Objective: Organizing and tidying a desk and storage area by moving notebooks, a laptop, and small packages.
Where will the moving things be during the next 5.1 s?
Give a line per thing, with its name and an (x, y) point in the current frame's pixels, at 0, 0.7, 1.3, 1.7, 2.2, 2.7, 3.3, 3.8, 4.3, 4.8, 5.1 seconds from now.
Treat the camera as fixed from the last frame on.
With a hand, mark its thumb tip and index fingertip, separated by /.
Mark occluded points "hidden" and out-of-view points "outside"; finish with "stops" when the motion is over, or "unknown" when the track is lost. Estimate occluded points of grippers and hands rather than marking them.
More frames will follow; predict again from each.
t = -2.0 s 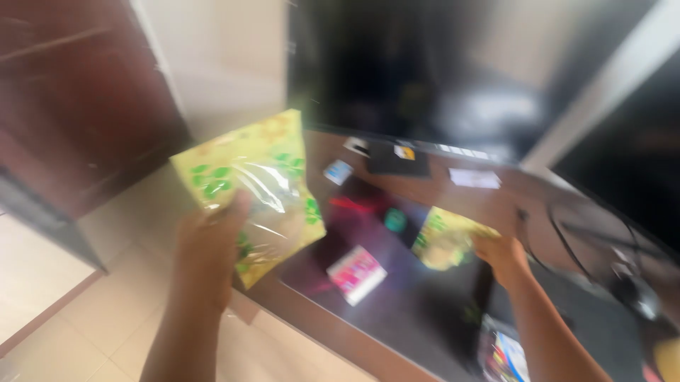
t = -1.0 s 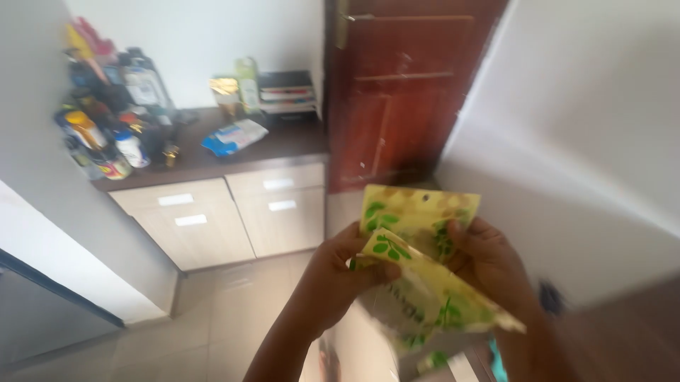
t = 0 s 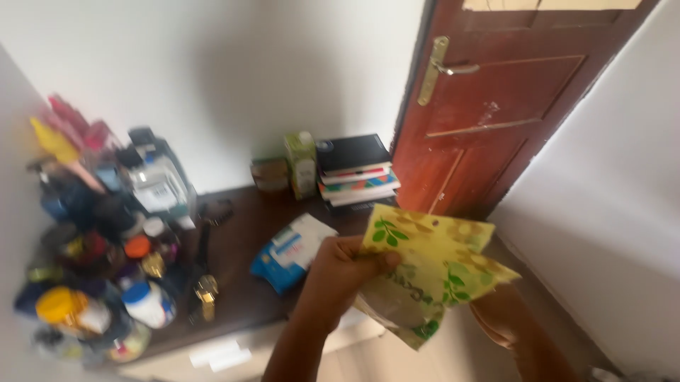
yellow leaf-print pouch with handwritten label: (420, 284) (233, 203) (157, 187) (181, 183) (268, 180) (273, 193) (271, 185) (267, 187) (258, 176) stops
yellow leaf-print pouch of green powder: (438, 230) (336, 201) (286, 191) (277, 187) (266, 158) stops
brown and green pouches: (271, 175) (271, 175) (271, 175) (271, 175) (271, 175) (264, 165) (260, 163) (260, 154) (271, 95) (272, 168) (267, 176)
left hand: (395, 258)/(402, 250) (215, 205)/(224, 203) (134, 188)/(141, 185) (160, 181)/(165, 179) (250, 175)/(252, 174) (254, 191)/(260, 185) (256, 181)/(257, 175) (251, 182)/(252, 181) (243, 173)/(244, 170) (251, 167)/(248, 161) (255, 177)/(239, 166)
right hand: (441, 253)/(428, 246) (345, 201)/(351, 211) (296, 191)/(295, 191) (287, 184)/(286, 185) (304, 155)/(303, 150) (282, 160)/(267, 156) (273, 162)/(270, 160) (270, 143)/(267, 145) (301, 90)/(302, 88) (295, 157)/(286, 154) (291, 171)/(284, 168)

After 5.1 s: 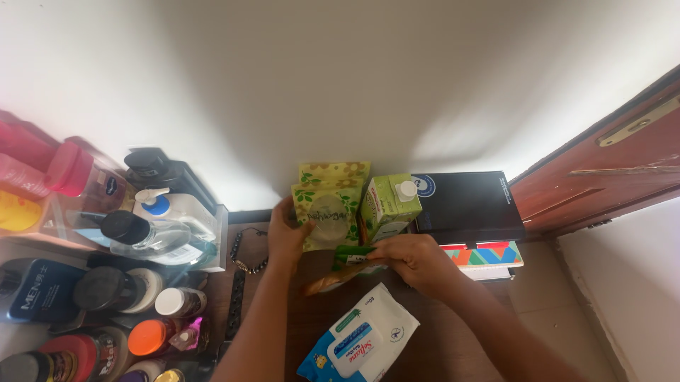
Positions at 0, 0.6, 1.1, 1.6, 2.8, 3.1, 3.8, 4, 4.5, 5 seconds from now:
yellow leaf-print pouch with handwritten label: (326, 216) (327, 213) (330, 225) (318, 205) (369, 189) (393, 221) (490, 269) (513, 274) (555, 286) (567, 295)
brown and green pouches: (346, 271) (356, 268) (353, 260) (357, 260) outside stops
left hand: (314, 222)/(293, 197) (315, 234)/(306, 223) (325, 237)/(311, 227) (318, 232)/(306, 234) (398, 307)/(368, 311) (391, 300)/(366, 318) outside/(468, 324) outside/(463, 310) outside/(552, 368) (493, 370)/(529, 354)
right hand: (384, 262)/(374, 255) (391, 267)/(384, 260) (388, 260)/(381, 254) (381, 262)/(378, 254) (423, 266)/(411, 254) (465, 302)/(444, 292) (542, 341)/(522, 329) (564, 353)/(542, 325) (538, 371)/(525, 322) (497, 375)/(493, 347)

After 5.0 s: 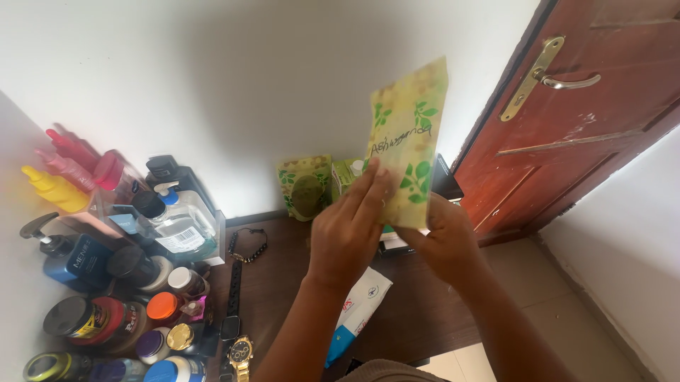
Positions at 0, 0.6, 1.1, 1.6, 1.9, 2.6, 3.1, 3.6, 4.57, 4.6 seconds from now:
yellow leaf-print pouch with handwritten label: (406, 146) (386, 128) (396, 139) (415, 141) (394, 146) (412, 146) (372, 164) (225, 138) (300, 206) (301, 207)
brown and green pouches: (316, 242) (316, 242) (316, 242) (316, 242) (316, 242) (316, 242) (316, 242) (316, 242) (293, 207) (294, 206)
left hand: (378, 199)/(380, 168) (359, 201)/(357, 163) (368, 223)/(374, 175) (387, 222)/(393, 179) (377, 216)/(389, 185) (372, 218)/(339, 173) (344, 218)/(353, 210) (209, 179)/(210, 172) (273, 215)/(275, 211) (274, 216)/(275, 212)
right hand: (394, 219)/(391, 205) (386, 216)/(395, 200) (409, 216)/(402, 210) (410, 219)/(421, 220) (400, 226)/(409, 226) (405, 208)/(401, 184) (400, 215)/(391, 195) (378, 181)/(372, 173) (338, 233)/(320, 232) (339, 231)/(320, 232)

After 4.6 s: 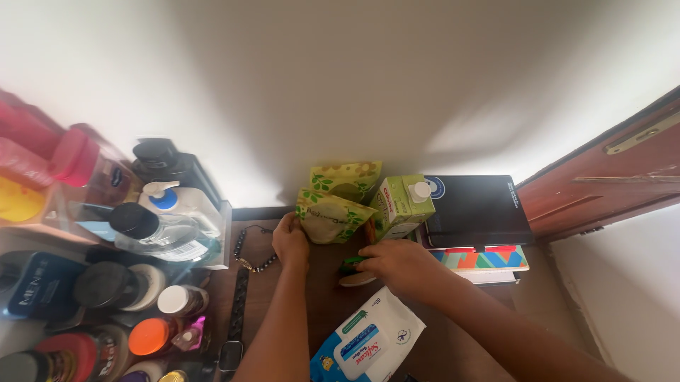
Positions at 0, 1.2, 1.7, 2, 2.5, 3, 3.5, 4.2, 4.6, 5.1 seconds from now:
yellow leaf-print pouch with handwritten label: (333, 216) (337, 216) (337, 216) (337, 216) (337, 216) (328, 210) (333, 217) (344, 213) (345, 215) (350, 220)
brown and green pouches: (356, 272) (331, 251) (338, 261) (348, 256) (347, 251) (339, 239) (344, 244) (351, 238) stops
left hand: (296, 219)/(298, 213) (307, 241)/(300, 223) (322, 288)/(316, 259) (335, 285)/(316, 252) (336, 272)/(313, 231) (334, 266)/(315, 232) (337, 267)/(290, 213) (346, 255)/(301, 214) (342, 263)/(298, 220) (330, 259)/(320, 231)
right hand: (387, 271)/(361, 266) (350, 243)/(339, 238) (356, 263)/(345, 252) (401, 266)/(404, 255) (358, 265)/(356, 247) (350, 250)/(352, 230) (348, 264)/(351, 234) (346, 256)/(350, 233) (345, 261)/(353, 234) (354, 269)/(356, 242)

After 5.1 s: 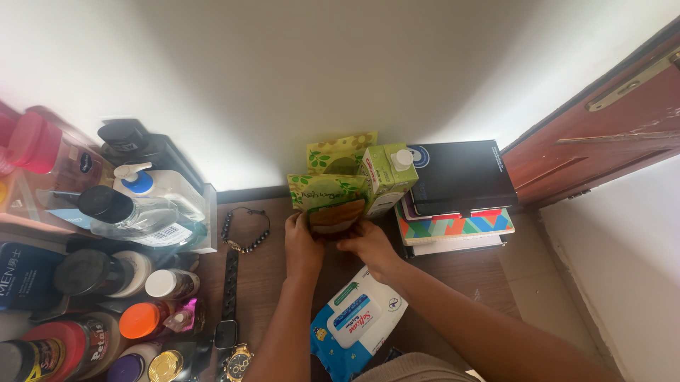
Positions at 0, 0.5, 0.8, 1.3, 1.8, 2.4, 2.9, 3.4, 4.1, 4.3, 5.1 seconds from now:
blue and white wet wipes pack: (357, 322) (358, 324) (369, 330) (417, 325) (452, 314) (459, 303) (442, 281) (442, 281) hidden hidden hidden
left hand: (317, 238)/(306, 211) (331, 297)/(317, 287) (367, 344)/(340, 318) (431, 352)/(416, 340) (452, 334)/(434, 302) (440, 364)/(430, 325) outside/(459, 379) outside outside outside outside
right hand: (342, 245)/(343, 219) (387, 316)/(377, 276) (392, 326)/(386, 272) (443, 315)/(440, 310) (478, 315)/(487, 301) (452, 349)/(464, 312) (511, 379)/(521, 357) outside outside outside outside

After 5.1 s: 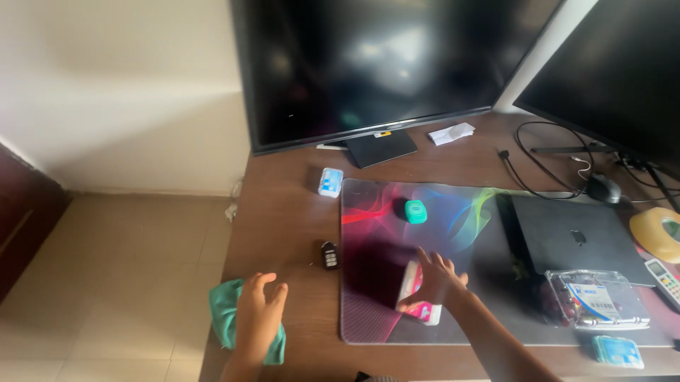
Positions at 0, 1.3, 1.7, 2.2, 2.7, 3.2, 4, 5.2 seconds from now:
pink and white tissue pack: (421, 293) (385, 277) stops
small blue and white plastic box: (330, 183) (330, 183) (334, 171) (335, 180) (383, 211) (401, 214) (423, 192) (509, 269)
small teal floss case: (415, 211) (420, 217) (420, 216) (425, 215) (433, 214) (399, 193) (432, 201) (480, 272)
small light blue plastic box: (617, 351) (617, 351) (617, 351) (617, 351) (617, 351) (617, 351) (617, 351) (597, 341)
left hand: (282, 284)/(269, 274) (388, 222)/(374, 231) (354, 181)/(346, 165) (351, 183)/(333, 164) (400, 191)/(386, 193) (387, 181)/(394, 181) (436, 183)/(417, 177) (519, 249)/(513, 252)
right hand: (403, 314)/(421, 247) (421, 216)/(423, 196) (422, 212)/(426, 193) (425, 214)/(438, 189) (440, 198)/(442, 200) (421, 189)/(421, 188) (454, 199)/(435, 192) (572, 339)/(626, 349)

